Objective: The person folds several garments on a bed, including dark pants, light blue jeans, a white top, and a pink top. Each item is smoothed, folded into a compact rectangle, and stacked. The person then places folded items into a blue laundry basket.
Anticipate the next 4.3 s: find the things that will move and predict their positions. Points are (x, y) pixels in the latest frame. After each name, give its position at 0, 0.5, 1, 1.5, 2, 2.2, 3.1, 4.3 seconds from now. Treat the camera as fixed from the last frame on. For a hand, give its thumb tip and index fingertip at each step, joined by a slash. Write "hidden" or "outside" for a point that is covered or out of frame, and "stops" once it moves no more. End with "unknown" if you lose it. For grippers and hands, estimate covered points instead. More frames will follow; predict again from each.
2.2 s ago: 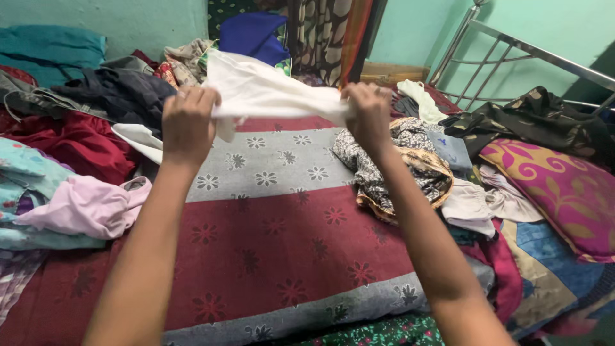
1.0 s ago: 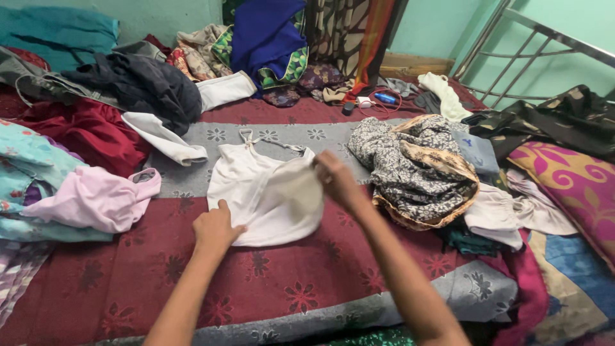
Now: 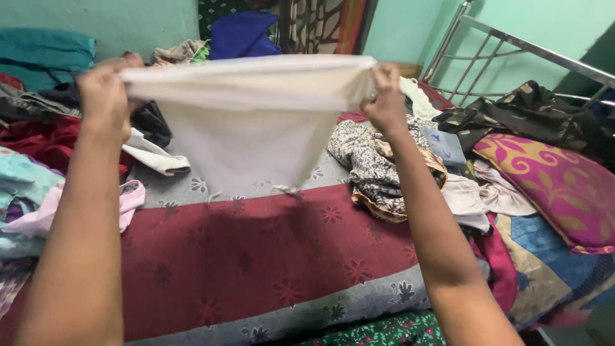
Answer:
white camisole top: (250, 115) (257, 189) (268, 208) (254, 207) (253, 215) (242, 216) (240, 216) (244, 230)
left hand: (124, 73)/(133, 64) (170, 216)/(169, 203) (185, 273)/(194, 260) (336, 224)/(329, 193) (317, 195)/(319, 188) (264, 208)/(269, 209) (208, 242)/(209, 234) (195, 287)/(226, 268)
right hand: (367, 98)/(371, 67) (355, 206)/(352, 189) (361, 239)/(359, 232) (341, 209)/(349, 204) (320, 162)/(306, 164) (285, 143)/(279, 141) (237, 158)/(236, 156) (307, 263)/(281, 263)

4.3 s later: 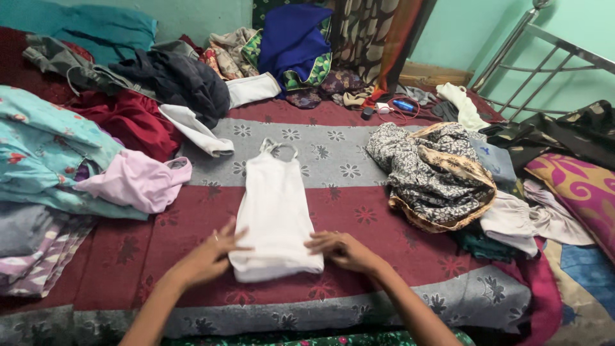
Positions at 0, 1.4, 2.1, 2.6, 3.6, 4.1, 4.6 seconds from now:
white camisole top: (275, 216) (274, 222) (275, 231) (269, 201) (273, 223) (280, 222) (367, 196)
left hand: (224, 264)/(254, 251) (241, 212)/(258, 193) (249, 186)/(246, 181) (249, 177)/(241, 168) (267, 222)/(265, 202) (260, 223)/(232, 200) (281, 236)/(266, 205)
right hand: (333, 256)/(308, 252) (316, 208)/(296, 207) (294, 184)/(293, 180) (296, 177)/(302, 168) (269, 223)/(267, 199) (287, 221)/(303, 204) (371, 199)/(378, 193)

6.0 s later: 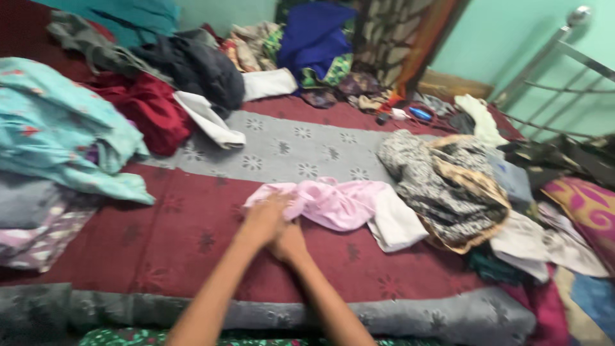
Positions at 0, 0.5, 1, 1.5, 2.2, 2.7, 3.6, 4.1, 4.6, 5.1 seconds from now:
pink camisole top: (322, 202) (255, 178) (221, 193) (313, 194) (333, 197) (321, 170) (285, 183) (288, 181) (292, 167) (306, 119)
left hand: (285, 217)/(294, 194) (187, 160)/(191, 158) (284, 233)/(265, 206) (279, 175)/(285, 167) (294, 206)/(291, 187) (231, 128)/(242, 125) (209, 213)/(216, 209) (254, 187)/(218, 165) (209, 163)/(216, 137) (167, 36)/(186, 35)
right hand: (264, 234)/(264, 218) (336, 220)/(330, 215) (293, 200)/(299, 199) (374, 136)/(371, 124) (380, 131)/(370, 137) (418, 146)/(414, 144) (353, 235)/(339, 227) (351, 206)/(360, 180) (393, 196)/(377, 185) (452, 99)/(438, 98)

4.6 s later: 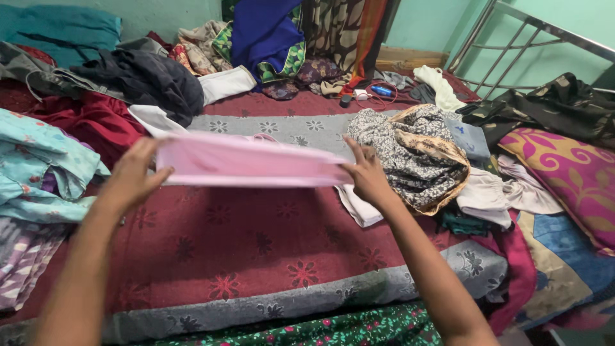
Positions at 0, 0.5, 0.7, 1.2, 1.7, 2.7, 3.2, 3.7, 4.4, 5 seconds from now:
pink camisole top: (252, 161) (254, 111) (256, 117) (260, 100) (270, 202) (263, 167) (264, 172) (260, 204) (283, 201) (303, 193)
left hand: (170, 171)/(172, 143) (95, 45)/(115, 42) (119, 53)/(132, 50) (135, 92)/(126, 89) (172, 241)/(175, 235) (215, 185)/(221, 176) (167, 132)/(172, 121) (191, 192)/(170, 204) (242, 177)/(233, 167) (321, 202)/(311, 178)
right hand: (358, 175)/(342, 167) (393, 74)/(381, 74) (392, 86)/(373, 77) (386, 110)/(381, 100) (372, 217)/(369, 216) (311, 185)/(305, 176) (343, 123)/(339, 121) (280, 174)/(287, 155) (312, 174)/(290, 171) (348, 184)/(314, 179)

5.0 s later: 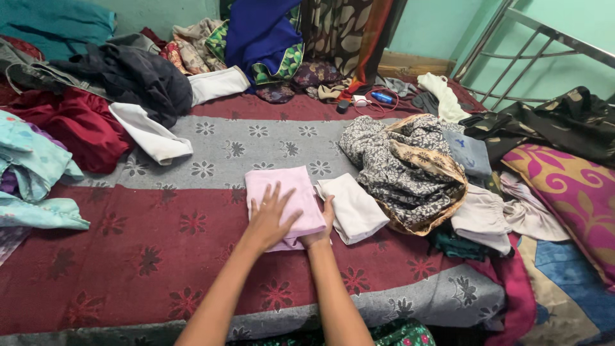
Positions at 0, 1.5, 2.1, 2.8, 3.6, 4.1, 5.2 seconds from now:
pink camisole top: (284, 204) (280, 210) (279, 206) (286, 227) (278, 226) (287, 228) (359, 205)
left hand: (301, 215)/(293, 189) (304, 239)/(312, 227) (309, 243)/(319, 220) (249, 234)/(252, 232) (279, 239)/(282, 220) (282, 239)/(284, 211) (324, 208)/(327, 211)
right hand: (333, 196)/(298, 189) (279, 190)/(277, 173) (276, 190)/(269, 177) (307, 239)/(292, 218) (285, 229)/(284, 204) (303, 224)/(302, 204) (361, 203)/(364, 185)

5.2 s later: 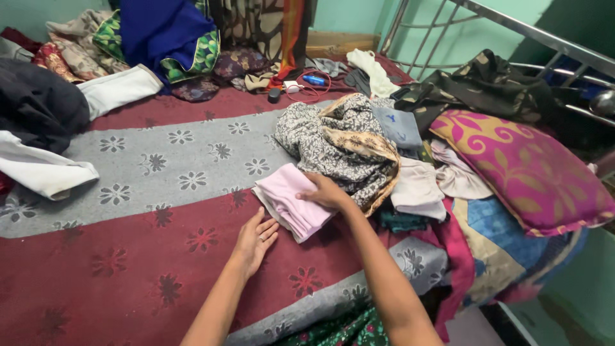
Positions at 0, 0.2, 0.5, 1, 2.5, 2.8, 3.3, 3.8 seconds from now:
left hand: (259, 211)/(265, 211) (259, 214)/(265, 211) (228, 212)/(235, 204) outside unknown
right hand: (298, 198)/(299, 177) (290, 198)/(296, 174) (270, 185)/(268, 163) outside unknown

